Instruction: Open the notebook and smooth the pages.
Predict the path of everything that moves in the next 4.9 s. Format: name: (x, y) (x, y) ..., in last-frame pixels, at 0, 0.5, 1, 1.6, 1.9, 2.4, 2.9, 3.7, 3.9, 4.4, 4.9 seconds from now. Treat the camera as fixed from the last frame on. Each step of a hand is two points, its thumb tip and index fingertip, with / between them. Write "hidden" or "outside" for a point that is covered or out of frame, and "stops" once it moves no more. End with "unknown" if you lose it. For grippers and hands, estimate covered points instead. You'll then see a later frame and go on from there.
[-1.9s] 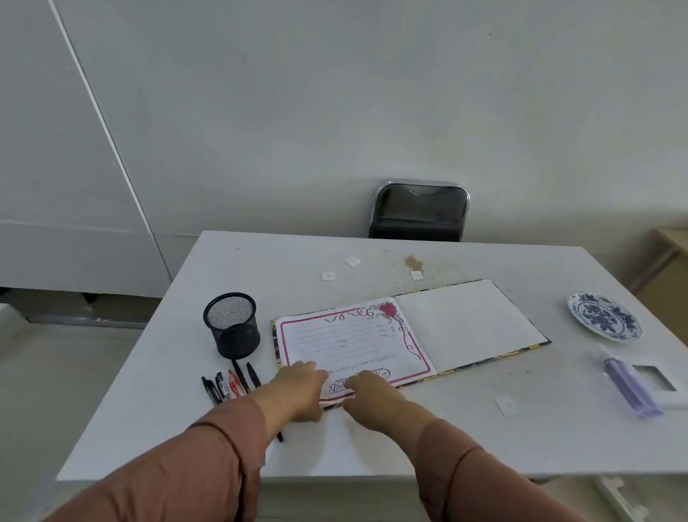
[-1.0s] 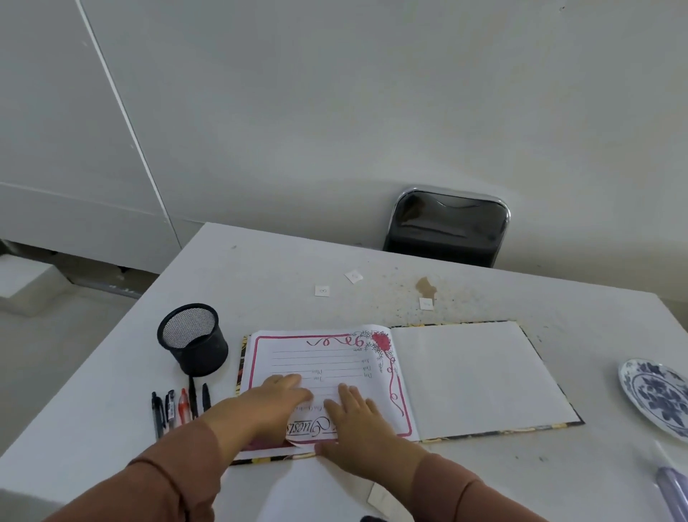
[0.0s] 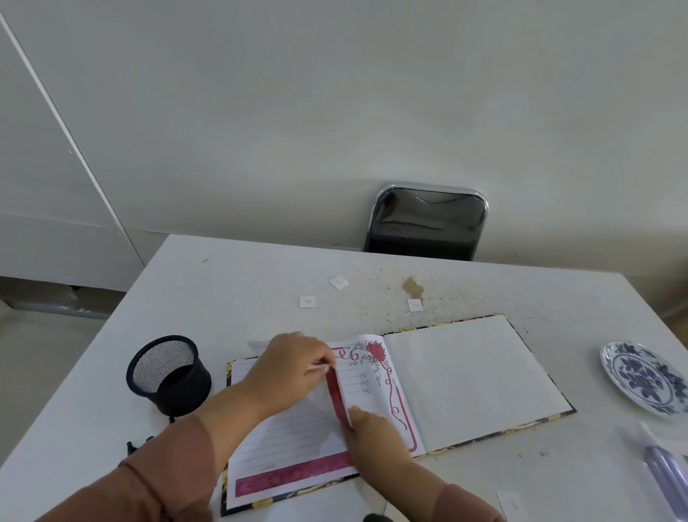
lined notebook with pink stripe: (403, 394) (380, 401) (400, 392) (401, 392) (400, 391) (400, 391) (395, 388) stops
left hand: (327, 365)/(335, 364) (346, 433)/(328, 373) (348, 445)/(334, 379) (346, 491)/(343, 401) (342, 492)/(345, 404) (323, 464)/(335, 392) (315, 454)/(331, 385) (338, 419)/(332, 373) (352, 414)/(343, 374) (412, 429)/(399, 389) (518, 465)/(499, 421)
right hand: (345, 416)/(340, 423) (406, 385)/(404, 400) (484, 395)/(497, 394) (457, 372)/(483, 333) (386, 411)/(386, 376) (379, 410)/(395, 374) (377, 410)/(393, 374) (377, 402)/(395, 368) (374, 403)/(396, 370) (411, 428)/(426, 392) (512, 463)/(519, 423)

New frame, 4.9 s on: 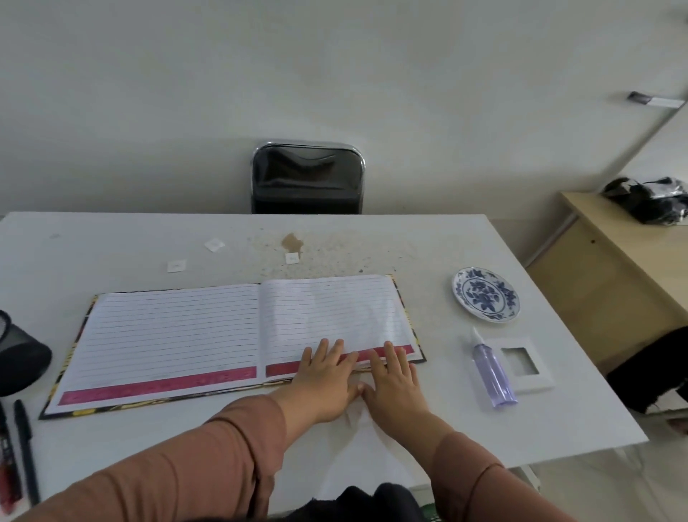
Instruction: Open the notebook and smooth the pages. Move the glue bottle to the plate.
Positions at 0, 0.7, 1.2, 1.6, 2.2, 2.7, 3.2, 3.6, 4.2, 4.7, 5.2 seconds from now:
purple glue bottle: (492, 372) (489, 362) (492, 361) (435, 367) (478, 292) (492, 280) (492, 288) stops
left hand: (362, 378)/(355, 346) (393, 379)/(386, 348) (430, 386)/(421, 357) (434, 366)/(438, 371) (480, 299)/(476, 289) (486, 285)/(488, 269) (485, 293)/(482, 274) (470, 296)/(469, 276) (390, 288)/(384, 270) (314, 305)/(307, 281) (226, 333)/(221, 305)
right hand: (361, 378)/(371, 345) (473, 369)/(469, 342) (479, 369)/(472, 346) (432, 366)/(441, 355) (478, 288)/(486, 280) (500, 278)/(500, 269) (488, 283)/(490, 279) (475, 289)/(478, 291) (398, 289)/(408, 271) (323, 307)/(329, 274) (240, 342)/(245, 302)

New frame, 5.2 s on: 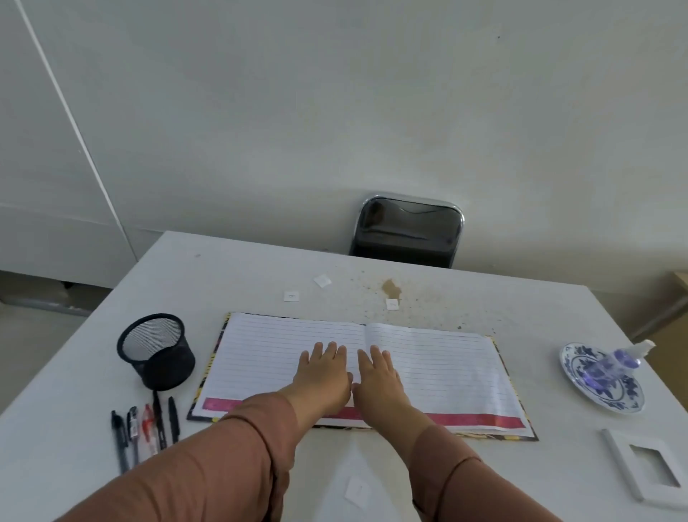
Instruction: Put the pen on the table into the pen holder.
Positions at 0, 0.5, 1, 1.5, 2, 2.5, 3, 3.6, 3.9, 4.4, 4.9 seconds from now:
slim black pen: (174, 422) (174, 422) (174, 422) (174, 422) (174, 422) (174, 422) (176, 452) (176, 425) (187, 424) (196, 427) (202, 418)
slim black pen: (160, 425) (160, 425) (160, 425) (160, 425) (160, 425) (160, 425) (160, 425) (160, 425) (169, 441) (180, 441) (178, 425)
left hand: (348, 370)/(340, 341) (271, 393)/(272, 361) (223, 427)/(227, 385) (213, 435)/(213, 397) (175, 427)/(190, 416) (160, 429)/(172, 421) (145, 434)/(162, 421) (151, 432)/(164, 417) (165, 424)/(166, 410) (167, 412)/(174, 415) (190, 405)/(186, 414)
right hand: (358, 382)/(363, 343) (275, 402)/(280, 361) (231, 432)/(230, 383) (235, 448)/(232, 424) (210, 448)/(217, 435) (187, 441)/(187, 428) (195, 445)/(196, 429) (184, 433)/(183, 427) (187, 434)/(190, 428) (189, 426)/(192, 433) (201, 416)/(189, 420)

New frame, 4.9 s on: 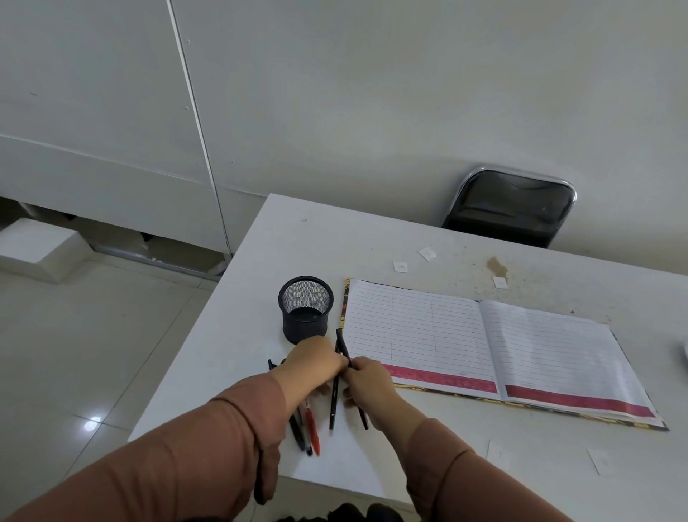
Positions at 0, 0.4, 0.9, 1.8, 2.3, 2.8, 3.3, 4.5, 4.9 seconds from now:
slim black pen: (353, 377) (370, 337) (332, 248) (310, 288) (304, 288) stops
slim black pen: (337, 381) (359, 337) (326, 247) (308, 291) (299, 290) stops
red pen: (310, 420) (310, 420) (310, 420) (310, 420) (310, 420) (310, 420) (306, 410) (325, 405) (335, 399)
clear pen with black cap: (300, 419) (300, 419) (300, 419) (300, 419) (300, 419) (300, 419) (298, 417) (306, 409) (310, 406)
left hand: (339, 364)/(335, 371) (360, 332)/(358, 326) (330, 243)/(327, 242) (302, 283)/(302, 274) (306, 302)/(311, 302) (298, 358)/(303, 357) (296, 392)/(295, 394) (303, 377)/(302, 356) (311, 375)/(305, 364)
right hand: (347, 374)/(337, 377) (360, 340)/(356, 331) (332, 250)/(324, 241) (320, 287)/(322, 265) (334, 301)/(326, 288) (324, 355)/(319, 348) (312, 394)/(309, 377) (327, 391)/(324, 380) (334, 391)/(330, 371)

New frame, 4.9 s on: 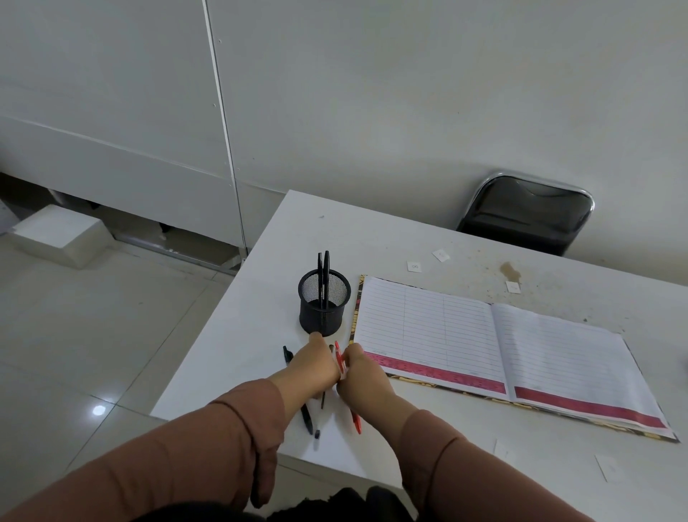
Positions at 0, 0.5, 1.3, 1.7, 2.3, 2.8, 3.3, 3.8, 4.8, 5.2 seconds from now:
red pen: (347, 387) (363, 320) (342, 276) (335, 291) (327, 284) stops
clear pen with black cap: (324, 392) (357, 324) (335, 279) (328, 286) (312, 292) stops
black retractable pen: (299, 391) (299, 391) (299, 391) (299, 391) (299, 391) (299, 391) (301, 390) (307, 343) (321, 279) (327, 278)
left hand: (325, 364)/(319, 354) (351, 318)/(360, 309) (335, 279)/(334, 274) (332, 279)/(325, 278) (296, 281)/(287, 256) (286, 337)/(280, 324) (292, 376)/(300, 376) (305, 315)/(300, 322) (322, 266)/(321, 250) (345, 261)/(352, 239)
right hand: (345, 381)/(342, 361) (359, 321)/(353, 296) (347, 284)/(341, 269) (344, 282)/(341, 272) (349, 288)/(342, 273) (317, 329)/(314, 333) (304, 380)/(303, 374) (308, 333)/(301, 323) (333, 286)/(333, 268) (350, 286)/(351, 260)

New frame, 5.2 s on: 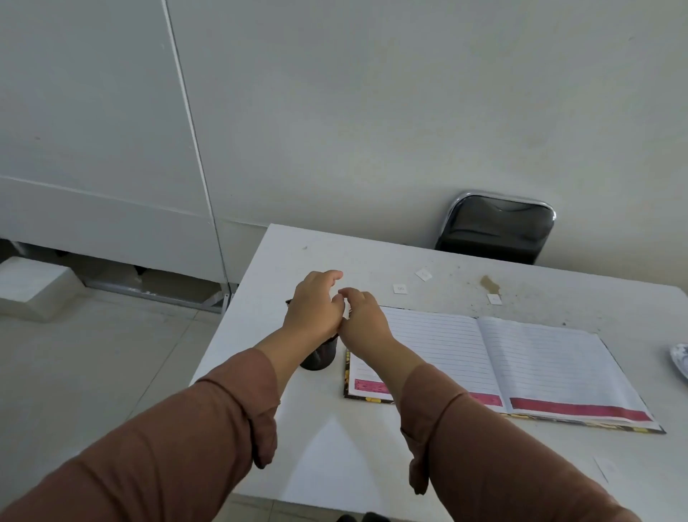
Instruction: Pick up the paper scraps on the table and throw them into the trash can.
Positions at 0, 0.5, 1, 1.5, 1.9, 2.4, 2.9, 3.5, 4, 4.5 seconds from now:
small white paper scrap: (495, 298) (495, 298) (495, 298) (495, 298) (495, 298) (493, 299) (495, 296) (458, 279) (432, 278) hidden
left hand: (335, 292)/(339, 270) (409, 314)/(411, 288) (454, 328)/(440, 300) (473, 330)/(454, 306) (471, 321)/(454, 297) (464, 313)/(448, 291) (459, 311)/(443, 291) (452, 286)/(445, 281) (429, 280)/(431, 285) (409, 280)/(409, 285)
right hand: (341, 316)/(340, 290) (412, 328)/(418, 303) (467, 340)/(471, 314) (481, 334)/(481, 313) (486, 314)/(486, 300) (493, 298)/(506, 302) (494, 303)/(493, 298) (465, 282)/(465, 280) (442, 285)/(442, 281) (434, 280)/(431, 276)

